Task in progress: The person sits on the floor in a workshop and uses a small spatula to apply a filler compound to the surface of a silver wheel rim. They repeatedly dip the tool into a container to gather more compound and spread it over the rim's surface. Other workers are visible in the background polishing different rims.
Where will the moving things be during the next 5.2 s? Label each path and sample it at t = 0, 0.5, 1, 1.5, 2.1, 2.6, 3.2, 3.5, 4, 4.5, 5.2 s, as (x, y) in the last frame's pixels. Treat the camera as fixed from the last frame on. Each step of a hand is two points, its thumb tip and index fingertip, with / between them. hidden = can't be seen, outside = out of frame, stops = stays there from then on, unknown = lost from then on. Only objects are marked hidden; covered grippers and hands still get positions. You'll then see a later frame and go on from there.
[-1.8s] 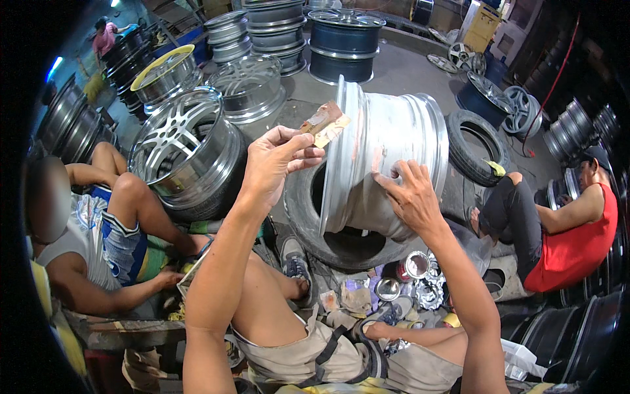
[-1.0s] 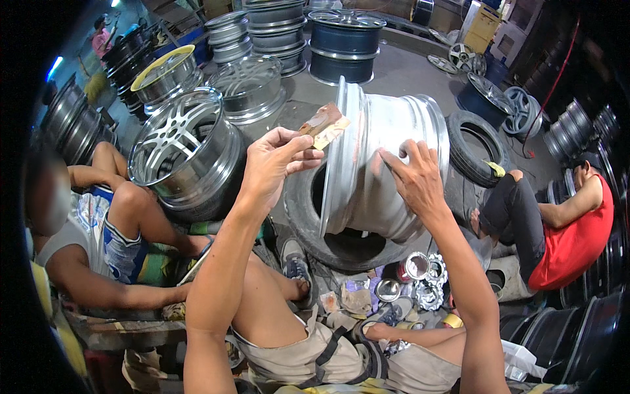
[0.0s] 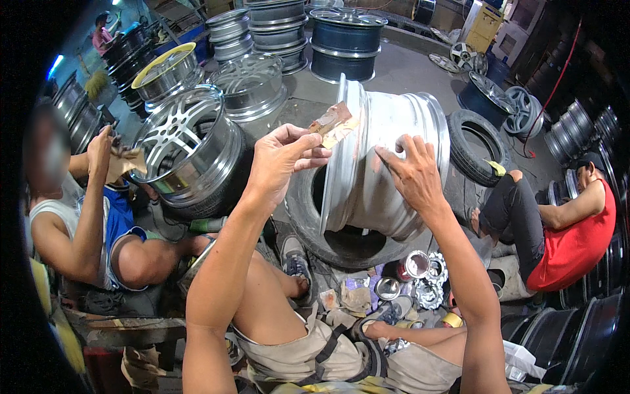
small putty spatula: (334, 125) (345, 133) stops
left hand: (316, 134)/(312, 136) (329, 141)/(325, 145) stops
right hand: (396, 168)/(384, 150) (397, 177)/(381, 153) (411, 173)/(397, 152) (405, 178)/(387, 158) (408, 175)/(392, 154) (399, 174)/(384, 157) (400, 166)/(386, 149) (396, 180)/(381, 164) (403, 170)/(384, 151) (400, 168)/(382, 150) (405, 165)/(390, 148)

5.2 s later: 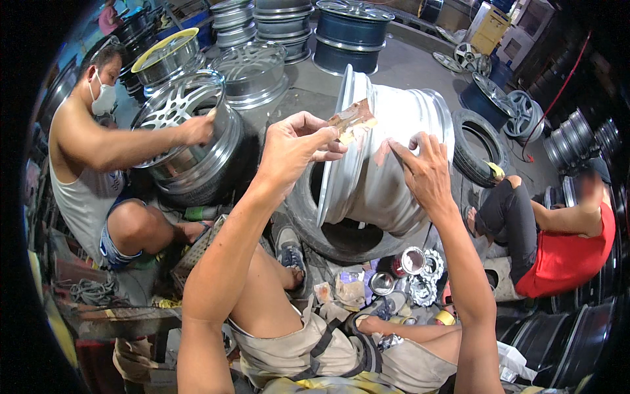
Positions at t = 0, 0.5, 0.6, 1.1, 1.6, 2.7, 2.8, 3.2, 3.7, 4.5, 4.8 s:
small putty spatula: (352, 120) (355, 125) (350, 133) (353, 234) (379, 81) (384, 140) (381, 130) (370, 144) (353, 104) (413, 153) (390, 129)
left hand: (335, 127)/(332, 131) (335, 131)/(335, 133) (329, 140)/(330, 142) (340, 230)/(334, 224) (362, 92)/(365, 94) (365, 139)/(360, 144) (361, 130)/(359, 135) (350, 142)/(349, 144) (340, 118)/(337, 116) (398, 160)/(390, 160) (375, 138)/(370, 139)
right hand: (409, 161)/(395, 142) (419, 154)/(408, 134) (436, 162)/(434, 140) (405, 226)/(410, 225) (438, 151)/(435, 171) (442, 157)/(436, 176) (442, 151)/(438, 174) (445, 162)/(445, 164) (451, 168)/(448, 156) (428, 192)/(421, 170) (446, 170)/(439, 157)

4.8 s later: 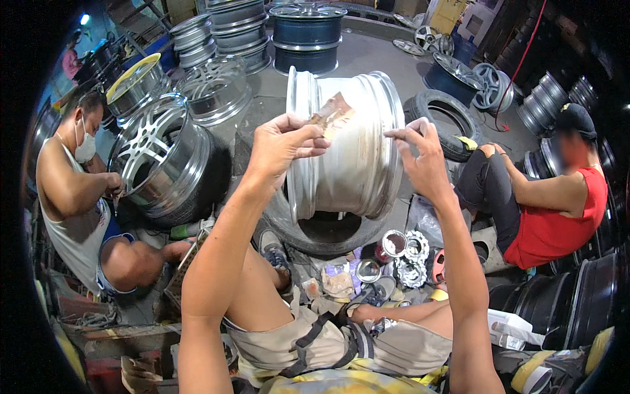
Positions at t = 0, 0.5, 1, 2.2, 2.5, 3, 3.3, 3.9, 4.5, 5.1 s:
right hand: (398, 146)/(389, 135) (397, 138)/(387, 129) (400, 131)/(389, 120) (399, 165)/(389, 148) (400, 162)/(389, 144) (403, 149)/(392, 130) (400, 132)/(389, 121) (399, 132)/(388, 119) (399, 146)/(389, 134) (401, 161)/(388, 145)

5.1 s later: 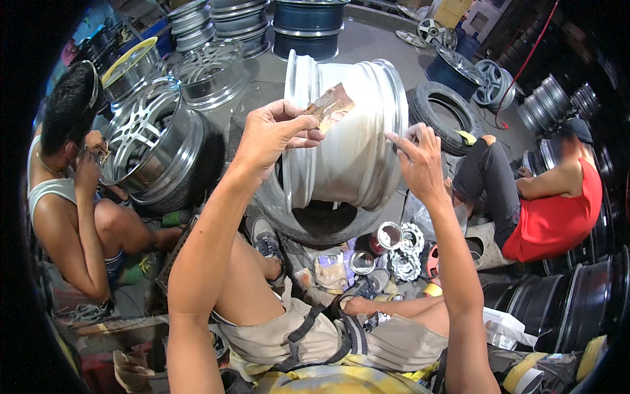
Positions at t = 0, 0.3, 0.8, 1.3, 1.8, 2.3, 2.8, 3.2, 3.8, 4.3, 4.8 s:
small putty spatula: (330, 107) (334, 108) (334, 107) (330, 108) (312, 115) (311, 217) (320, 145) (297, 78) (278, 173) (300, 128) (340, 147)
left hand: (316, 116)/(310, 119) (318, 117)/(311, 120) (318, 117)/(311, 120) (316, 116)/(309, 119) (293, 129)/(289, 128) (298, 220)/(294, 211) (306, 146)/(303, 145) (282, 92)/(285, 93) (259, 177)/(257, 171) (281, 138)/(276, 140) (324, 152)/(315, 153)
right hand: (404, 152)/(391, 135) (401, 156)/(390, 137) (402, 158)/(392, 141) (402, 155)/(392, 140) (420, 134)/(423, 111) (377, 210)/(378, 207) (392, 171)/(389, 179) (397, 132)/(397, 151) (383, 204)/(387, 193) (404, 192)/(406, 181) (378, 178)/(366, 155)

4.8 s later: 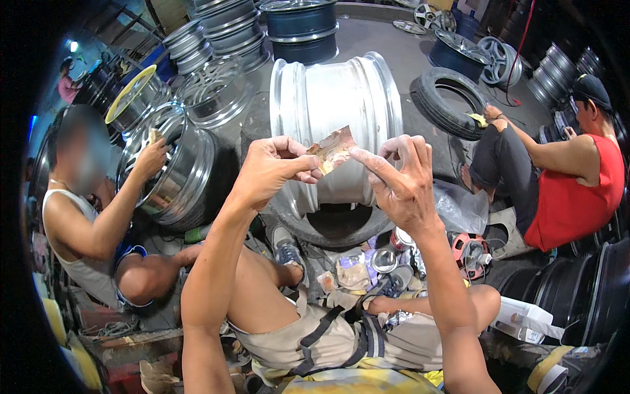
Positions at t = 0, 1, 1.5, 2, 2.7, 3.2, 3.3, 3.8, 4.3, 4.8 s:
small putty spatula: (333, 150) (302, 129) (267, 118) (238, 112) (245, 111) (250, 113) (252, 114) (293, 130) (269, 117) (271, 118)
left hand: (317, 158)/(309, 159) (286, 141)/(281, 143) (253, 134)/(251, 135) (224, 130)/(226, 131) (231, 129)/(231, 131) (236, 129)/(237, 131) (239, 131)/(239, 132) (277, 141)/(272, 142) (255, 130)/(252, 133) (257, 131)/(254, 133)
right hand: (377, 176)/(359, 154) (405, 150)/(389, 133) (391, 163)/(382, 152) (344, 189)/(334, 174) (321, 162)/(311, 141) (321, 167)/(308, 148) (323, 172)/(310, 154) (325, 162)/(308, 139) (327, 165)/(312, 148) (324, 162)/(311, 144)

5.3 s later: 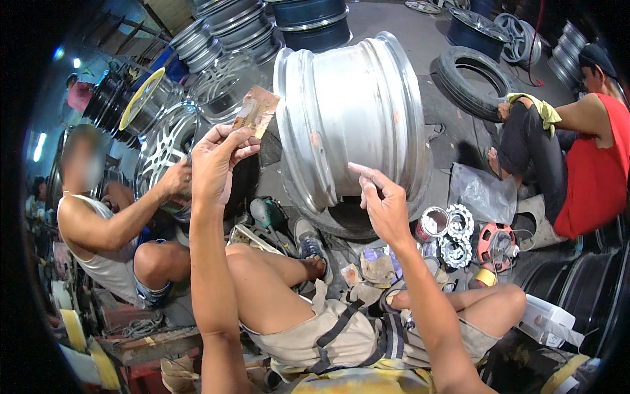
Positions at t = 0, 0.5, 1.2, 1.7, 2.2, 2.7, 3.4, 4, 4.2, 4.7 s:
small putty spatula: (256, 112) (324, 220) (278, 74) (243, 95) (324, 118) (281, 102) (259, 106) stops
left hand: (242, 130)/(242, 132) (304, 220)/(302, 212) (260, 91)/(272, 91) (236, 113)/(242, 110) (310, 130)/(308, 133) (271, 118)/(270, 119) (248, 119)/(248, 122) (250, 122)/(252, 124) (245, 122)/(247, 124) (250, 121)/(250, 121)
right hand: (367, 181)/(355, 167) (410, 190)/(419, 176) (412, 109)/(421, 133) (439, 125)/(442, 118) (383, 153)/(366, 136) (361, 145)/(344, 133) (341, 116)/(327, 108) (352, 120)/(330, 109) (353, 134)/(333, 122) (348, 159)/(331, 140)

